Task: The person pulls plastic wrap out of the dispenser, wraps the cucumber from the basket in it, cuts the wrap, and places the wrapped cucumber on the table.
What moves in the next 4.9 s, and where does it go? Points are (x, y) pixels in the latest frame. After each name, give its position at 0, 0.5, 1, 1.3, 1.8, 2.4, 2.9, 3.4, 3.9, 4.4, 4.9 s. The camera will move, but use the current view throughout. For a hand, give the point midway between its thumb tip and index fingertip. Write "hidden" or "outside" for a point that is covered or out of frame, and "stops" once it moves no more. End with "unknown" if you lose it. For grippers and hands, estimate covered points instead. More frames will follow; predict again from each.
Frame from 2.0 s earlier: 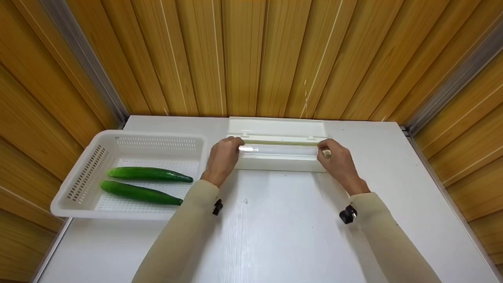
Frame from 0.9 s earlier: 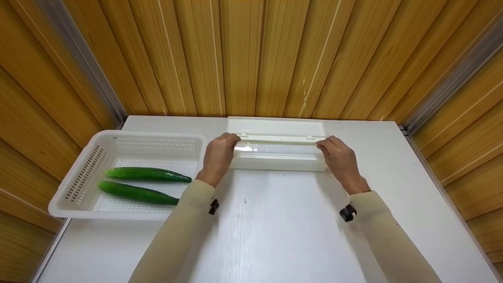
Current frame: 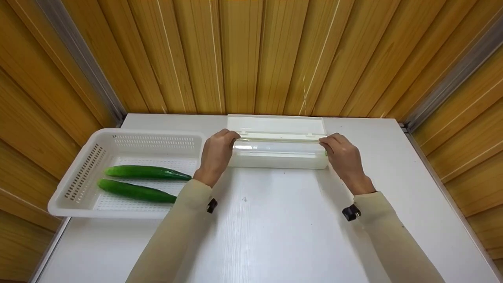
clear plastic wrap: (279, 145) (280, 144) (280, 145) (280, 145) (281, 147) (282, 153) (281, 159) (281, 162) (280, 167) (281, 168) (281, 171)
left hand: (241, 141) (241, 139) (240, 139) (240, 141) (240, 147) (239, 158) (237, 168) (236, 176) (235, 183) (235, 185) (235, 190)
right hand: (326, 144) (328, 142) (330, 143) (331, 145) (333, 151) (335, 161) (336, 170) (335, 177) (335, 183) (336, 186) (336, 191)

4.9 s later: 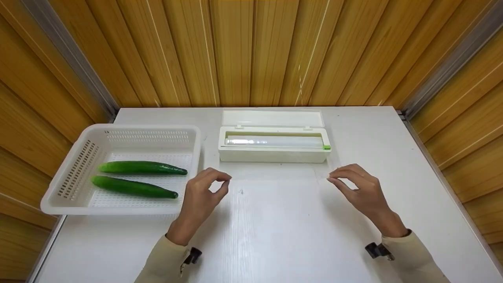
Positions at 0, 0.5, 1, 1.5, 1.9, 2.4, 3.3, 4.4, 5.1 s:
clear plastic wrap: (277, 163) (278, 164) (278, 160) (280, 147) (280, 141) (279, 159) (276, 176) (276, 174) (278, 168)
left hand: (232, 183) (232, 185) (232, 177) (232, 153) (231, 142) (230, 172) (232, 208) (231, 203) (230, 191)
right hand: (334, 181) (335, 182) (337, 175) (340, 150) (341, 141) (339, 173) (326, 205) (326, 202) (340, 184)

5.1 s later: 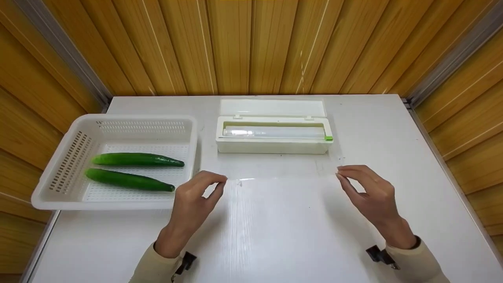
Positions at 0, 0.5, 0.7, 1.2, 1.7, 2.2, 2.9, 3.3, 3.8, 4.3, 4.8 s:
clear plastic wrap: (279, 160) (279, 163) (279, 168) (276, 175) stops
left hand: (228, 185) (228, 189) (229, 195) (233, 205) (232, 207) (235, 205) (238, 205) (232, 197) (205, 182) (194, 183) (188, 181)
right hand: (344, 178) (346, 183) (338, 189) (325, 204) (321, 207) (320, 204) (318, 198) (319, 194) (324, 192) (323, 187) (325, 192)

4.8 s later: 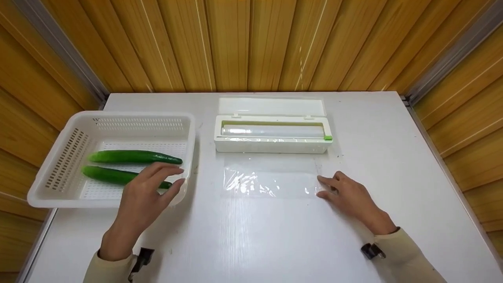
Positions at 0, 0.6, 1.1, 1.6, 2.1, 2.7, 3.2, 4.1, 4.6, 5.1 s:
green cucumber: (127, 178) (127, 178) (127, 178) (127, 178) (129, 175) (127, 171) (124, 166) (163, 157) (202, 157) (241, 165)
left hand: (186, 179) (162, 174) (139, 181) (133, 183) (131, 180) (129, 177) (129, 172) (171, 161) (207, 162) (245, 170)

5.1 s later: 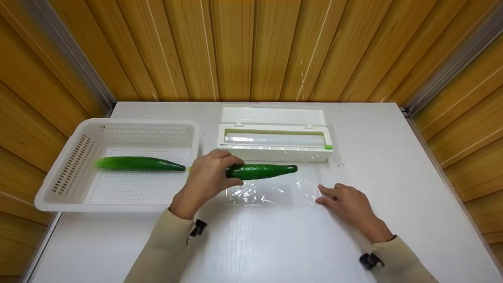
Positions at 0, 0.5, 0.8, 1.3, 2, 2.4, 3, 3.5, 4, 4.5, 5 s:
green cucumber: (243, 171) (261, 178) (265, 180) (271, 184) (277, 185) stops
left hand: (247, 177) (265, 183) (269, 186) (275, 188) (281, 189) stops
right hand: (323, 197) (323, 196) (323, 197) (323, 197) (324, 199) (324, 201) (329, 200) (324, 206) stops

